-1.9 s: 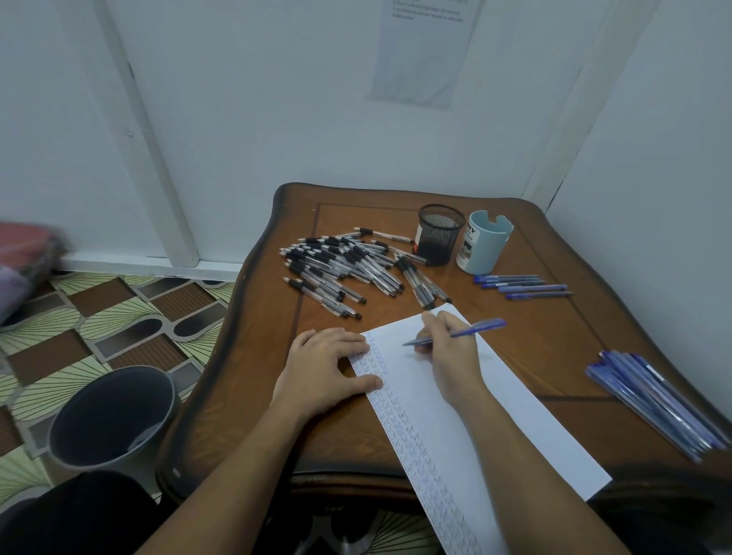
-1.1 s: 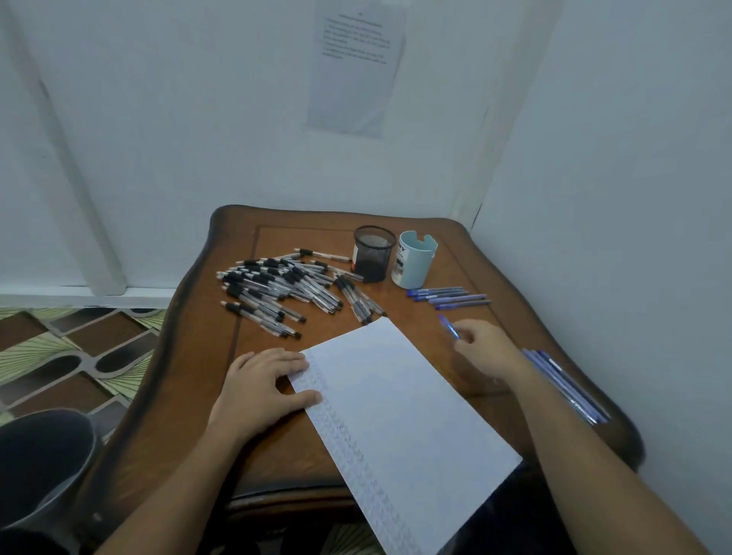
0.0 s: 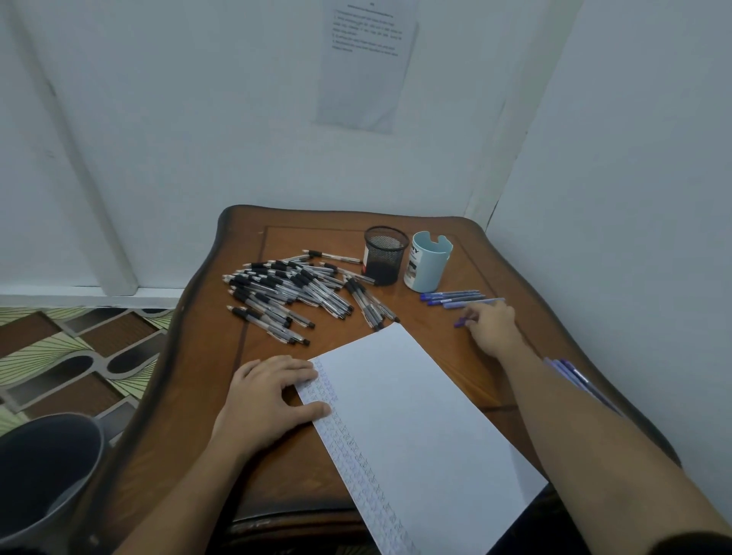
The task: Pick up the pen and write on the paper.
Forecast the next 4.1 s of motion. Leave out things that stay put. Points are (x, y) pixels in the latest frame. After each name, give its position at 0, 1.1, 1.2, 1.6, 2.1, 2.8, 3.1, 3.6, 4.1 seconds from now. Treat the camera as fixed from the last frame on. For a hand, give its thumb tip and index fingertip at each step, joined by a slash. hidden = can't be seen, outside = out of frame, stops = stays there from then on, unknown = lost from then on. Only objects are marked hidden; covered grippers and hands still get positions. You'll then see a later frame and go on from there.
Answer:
blue ballpoint pen: (480, 317) (381, 363) (380, 371) (375, 372) (377, 370) (377, 371) (378, 370) (406, 358) (396, 353)
right hand: (471, 316)/(460, 316) (348, 342)/(347, 356) (335, 358)/(344, 369) (340, 379)/(356, 389) (341, 377)/(355, 387) (342, 375)/(357, 387) (344, 377)/(357, 387) (380, 336)/(372, 357) (394, 322)/(382, 325)

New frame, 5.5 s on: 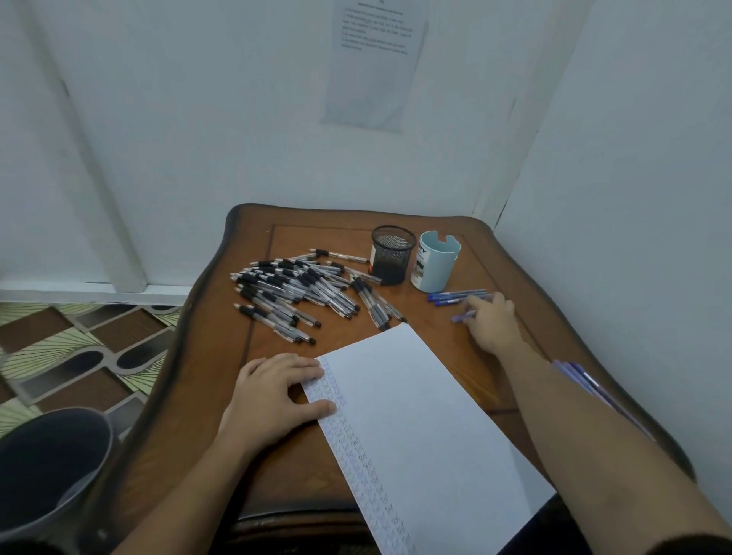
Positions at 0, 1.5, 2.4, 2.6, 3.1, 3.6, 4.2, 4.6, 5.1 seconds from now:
light purple pen: (478, 312) (394, 376) (384, 378) (384, 379) (385, 377) (388, 377) (428, 350) (414, 341) (373, 381)
light purple pen cap: hidden (395, 334) (395, 334) (395, 334) (395, 334) (395, 334) (395, 334) (399, 328) (332, 367)
left hand: (337, 403)/(328, 365) (337, 402)/(325, 364) (337, 403)/(325, 364) (337, 402)/(324, 364) (336, 400)/(325, 364) (336, 401)/(325, 364) (337, 401)/(326, 365) (336, 400)/(325, 363) (322, 378)/(324, 355)
right hand: (463, 312)/(460, 311) (344, 361)/(355, 379) (349, 385)/(363, 398) (348, 381)/(362, 396) (349, 381)/(364, 396) (353, 381)/(369, 395) (428, 318)/(395, 348) (395, 326)/(402, 327) (341, 370)/(341, 360)

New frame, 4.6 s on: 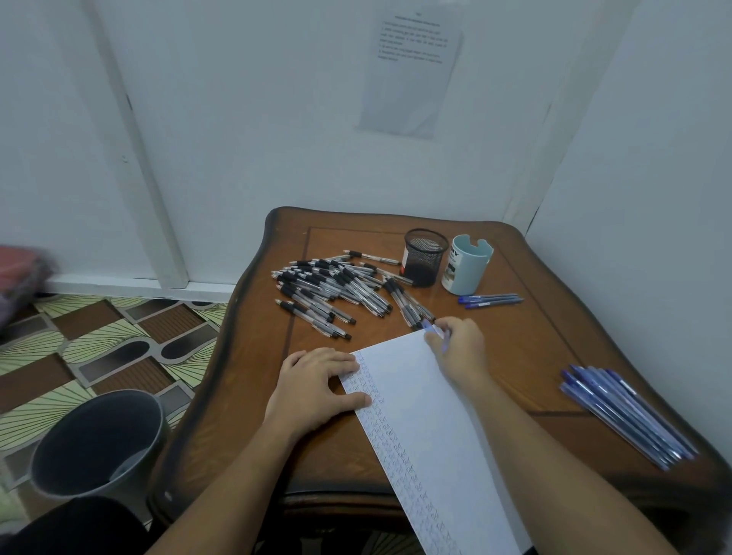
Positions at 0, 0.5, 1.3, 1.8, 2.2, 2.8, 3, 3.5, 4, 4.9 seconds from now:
light purple pen: (446, 340) (408, 375) (424, 365) (399, 359) (396, 358) (556, 362) (643, 400) hidden hidden hidden
light purple pen cap: (431, 327) (368, 360) (362, 361) (362, 364) (360, 358) (527, 342) hidden hidden hidden hidden
blue ballpoint pen: (494, 303) (494, 303) (494, 303) (494, 303) (494, 303) (494, 303) (494, 303) (494, 303) (498, 310) (450, 336)
left hand: (373, 391)/(361, 357) (360, 370)/(361, 349) (349, 355)/(355, 349) (349, 361)/(355, 352) (346, 356)/(352, 352) (369, 390)/(365, 360) (370, 390)/(365, 361) (372, 387)/(366, 360) stops
right hand: (428, 325)/(434, 327) (377, 364)/(377, 355) (404, 358)/(402, 362) (399, 344)/(396, 357) (392, 354)/(394, 357) (560, 367)/(557, 367) (639, 401)/(633, 403) (579, 350)/(568, 347) (483, 313)/(474, 310) (472, 307)/(426, 329)

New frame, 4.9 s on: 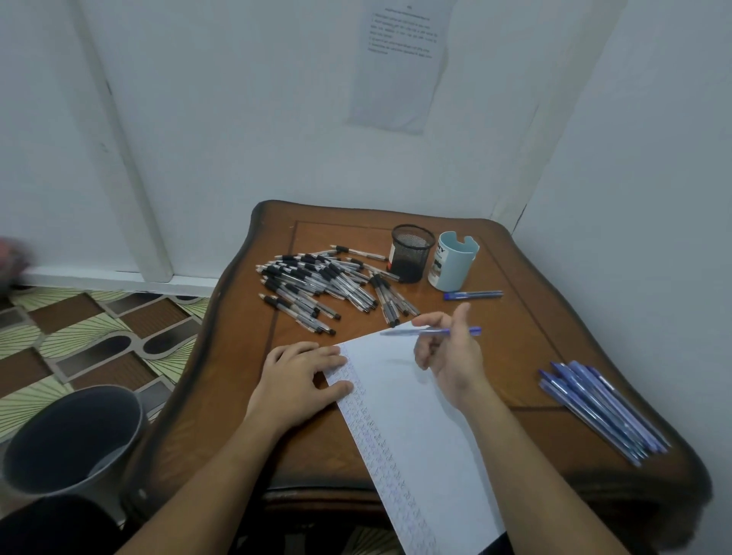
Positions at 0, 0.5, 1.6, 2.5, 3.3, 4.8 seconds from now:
blue ballpoint pen: (432, 332) (411, 368) (406, 369) (406, 369) (426, 356) hidden
right hand: (455, 303)/(409, 325) (362, 358)/(378, 374) (370, 370)/(384, 385) (374, 371)/(391, 385) (421, 328)/(408, 335) (539, 343)/(526, 333)

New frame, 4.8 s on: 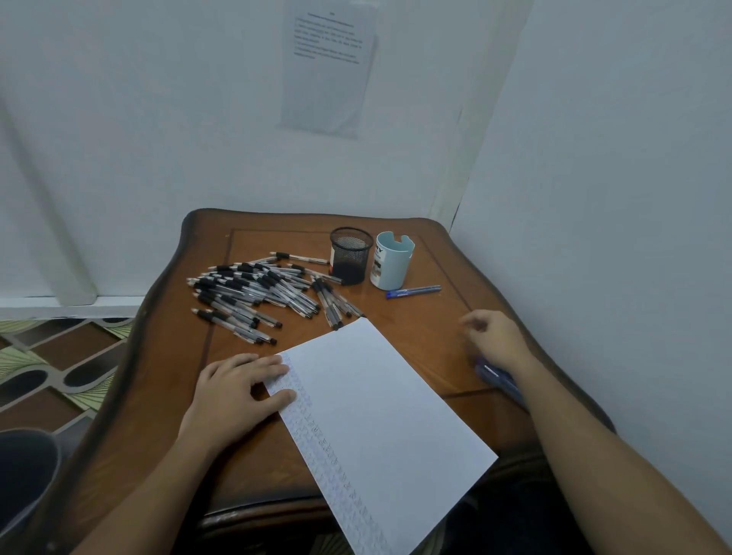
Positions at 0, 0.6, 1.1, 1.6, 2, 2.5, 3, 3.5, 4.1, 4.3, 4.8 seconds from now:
blue ballpoint pen: (414, 293) (413, 300) (386, 311) (356, 351) (367, 363) (373, 372) (356, 368) (349, 376) stops
right hand: (470, 330)/(459, 323) (401, 303)/(395, 303) (363, 308)/(365, 305) (346, 333)/(340, 343) (355, 324)/(342, 351) (357, 343)/(337, 347) (315, 369)/(334, 377) (316, 379)/(332, 391) stops

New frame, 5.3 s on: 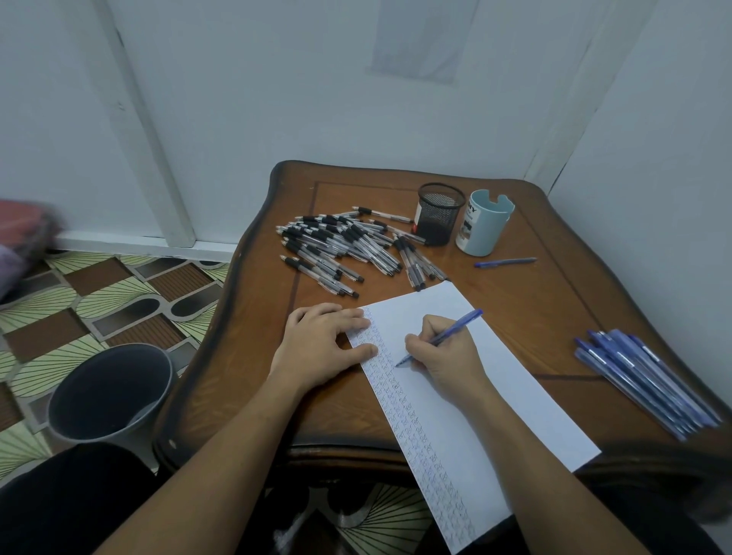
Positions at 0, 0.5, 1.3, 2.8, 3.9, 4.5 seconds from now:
blue ballpoint pen: (439, 338) (444, 334) (446, 320) hidden hidden hidden
blue ballpoint pen: (506, 262) (506, 262) (506, 262) (506, 262) (485, 268) (461, 334)
right hand: (405, 337)/(421, 350) (409, 331)/(425, 346) (445, 295)/(420, 299) (571, 302)/(559, 291) (457, 261)/(463, 247) (444, 289)/(446, 271)

